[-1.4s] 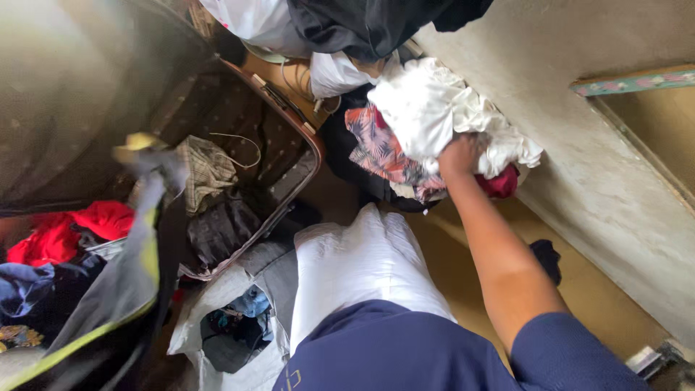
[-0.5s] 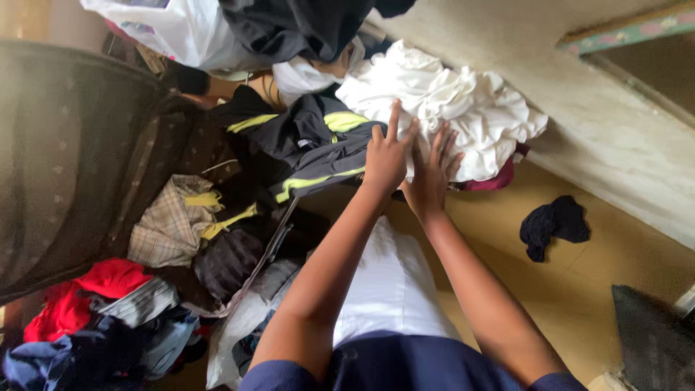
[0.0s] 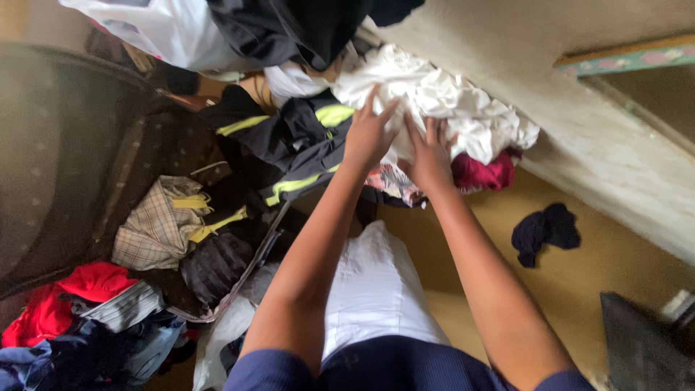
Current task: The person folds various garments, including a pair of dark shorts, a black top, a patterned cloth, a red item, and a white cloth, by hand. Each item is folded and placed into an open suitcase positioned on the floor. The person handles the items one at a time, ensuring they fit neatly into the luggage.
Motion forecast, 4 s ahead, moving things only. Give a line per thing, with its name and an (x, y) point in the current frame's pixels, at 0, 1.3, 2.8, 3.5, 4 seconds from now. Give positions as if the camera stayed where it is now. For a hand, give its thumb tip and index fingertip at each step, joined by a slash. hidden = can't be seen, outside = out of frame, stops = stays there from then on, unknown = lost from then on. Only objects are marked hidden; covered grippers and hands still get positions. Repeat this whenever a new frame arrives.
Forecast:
black garment with neon yellow stripes: (291, 143) outside (77, 290) (113, 373) (104, 371)
white cloth: (434, 106) (264, 244) stops
left hand: (393, 134)/(392, 101) outside (177, 293)/(168, 281) (145, 359)/(117, 339) (85, 366)/(97, 339)
right hand: (398, 159)/(408, 113) (115, 332)/(120, 327) (147, 389)/(157, 370) (142, 330)/(100, 310) (71, 326)/(78, 316)

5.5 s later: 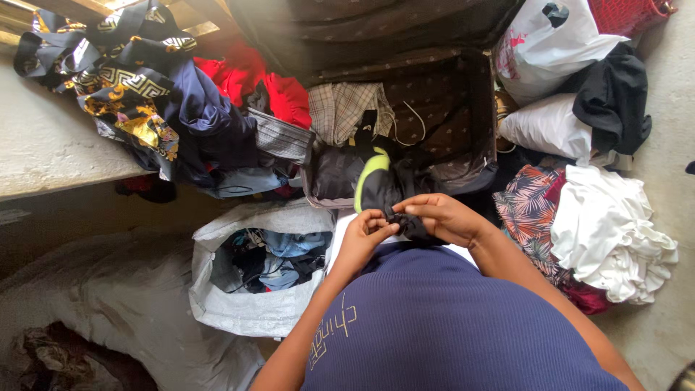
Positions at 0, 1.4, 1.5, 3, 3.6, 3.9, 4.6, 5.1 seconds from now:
black garment with neon yellow stripes: (389, 190) (404, 191) (409, 189) (493, 91) (453, 137) (427, 145) (416, 159) (422, 170)
left hand: (396, 228)/(391, 217) (323, 300)/(320, 271) (316, 309)/(316, 280) (224, 109)/(200, 91) (271, 162)/(251, 125) (213, 149)/(194, 131) (229, 160)/(238, 161) (258, 171)/(248, 158)
right hand: (411, 208)/(397, 208) (510, 108)/(510, 104) (520, 101)/(520, 97) outside (670, 112)/(664, 108) (644, 167)/(648, 144) (625, 138)/(606, 109) (617, 130)/(610, 122)

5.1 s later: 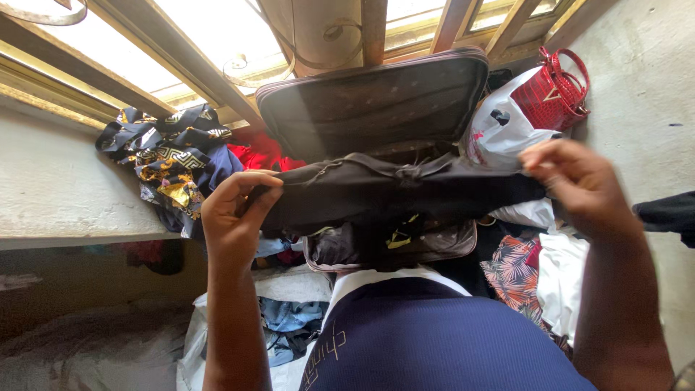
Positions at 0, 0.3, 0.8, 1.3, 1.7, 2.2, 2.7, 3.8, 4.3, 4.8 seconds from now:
black garment with neon yellow stripes: (396, 193) (380, 199) (386, 161) (450, 92) (409, 206) (418, 159) (431, 144) (506, 134) (414, 225) (432, 201)
left hand: (279, 190)/(274, 179) (271, 190)/(266, 173) (298, 115)/(282, 84) (417, 153)/(418, 76) (370, 165)/(411, 134) (417, 165)/(411, 117) (391, 206)/(393, 175) (431, 216)/(462, 131) (315, 200)/(335, 196) (395, 237)/(391, 231)
right hand: (532, 168)/(527, 163) (506, 203)/(494, 186) (471, 102)/(459, 96) (437, 126)/(423, 115) (432, 196)/(441, 180) (435, 137)/(422, 116) (520, 152)/(506, 126) (544, 154)/(506, 123) (441, 233)/(426, 223) (460, 213)/(464, 218)

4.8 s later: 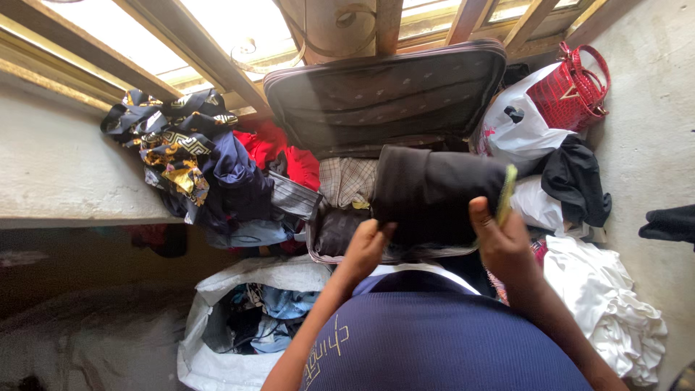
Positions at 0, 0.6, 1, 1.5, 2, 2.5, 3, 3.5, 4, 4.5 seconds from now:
black garment with neon yellow stripes: (440, 198) (440, 183) (460, 206) (430, 265) (412, 227) (426, 206) (440, 203) (412, 227) (427, 222) (432, 211)
left hand: (401, 233)/(396, 227) (364, 159)/(378, 180) (444, 272)/(447, 258) (399, 259)/(409, 249) (371, 204)/(389, 200) (393, 199)/(392, 195) (393, 206)/(415, 224) (396, 209)/(412, 220) (394, 202)/(397, 192) (392, 226)/(394, 217)
right hand: (469, 212)/(472, 217) (490, 189)/(480, 199) (498, 161)/(489, 185) (440, 230)/(412, 246) (428, 241)/(426, 219) (437, 213)/(434, 198) (474, 187)/(454, 184) (434, 255)/(416, 207) (452, 239)/(441, 218) (463, 227)/(454, 202)

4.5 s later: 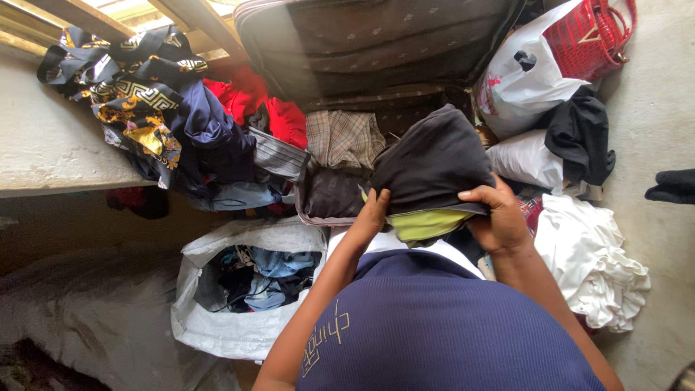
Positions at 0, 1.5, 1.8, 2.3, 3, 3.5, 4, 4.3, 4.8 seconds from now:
black garment with neon yellow stripes: (432, 174) (470, 209) (458, 208) (411, 186) (373, 118) (365, 127) (359, 129) (351, 132) (360, 136)
left hand: (387, 189)/(388, 178) (431, 200)/(408, 171) (426, 206)/(437, 199) (390, 178)/(385, 173) (353, 103)/(343, 105) (344, 113)/(332, 111) (341, 123)/(332, 129) (336, 133)/(324, 129) (338, 166)/(346, 165)
right hand: (468, 194)/(459, 165) (510, 203)/(479, 183) (489, 201)/(468, 190) (406, 203)/(403, 179) (370, 134)/(370, 130) (357, 137)/(363, 132) (340, 125)/(341, 109) (342, 128)/(343, 111) (364, 146)/(352, 152)

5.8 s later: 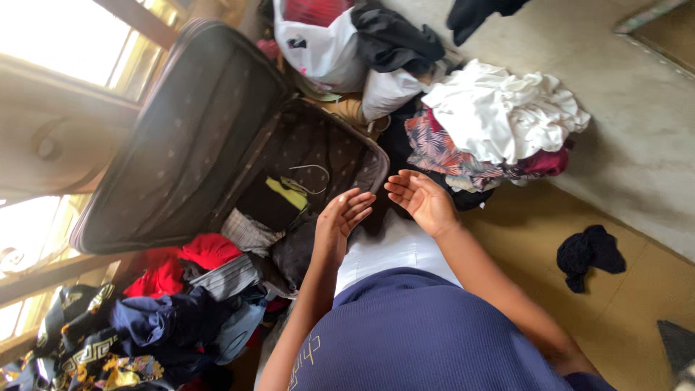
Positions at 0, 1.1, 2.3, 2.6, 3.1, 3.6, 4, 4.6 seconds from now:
black and gold patterned garment: (81, 348) (81, 348) (73, 351) (75, 356) (270, 233) (253, 185) (224, 238) (209, 276)
left hand: (341, 197)/(357, 190) (394, 189)/(405, 179) (75, 364)/(75, 359) (114, 390)/(126, 384) (239, 303)/(207, 294) (162, 321)/(142, 298) (161, 287)/(133, 268) (79, 338)/(69, 324)
right hand: (415, 176)/(402, 173) (434, 144)/(421, 156) (199, 296)/(198, 304) (184, 296)/(181, 307) (237, 206)/(228, 215) (274, 93)/(260, 99) (225, 244)/(189, 215) (207, 251)/(158, 226)

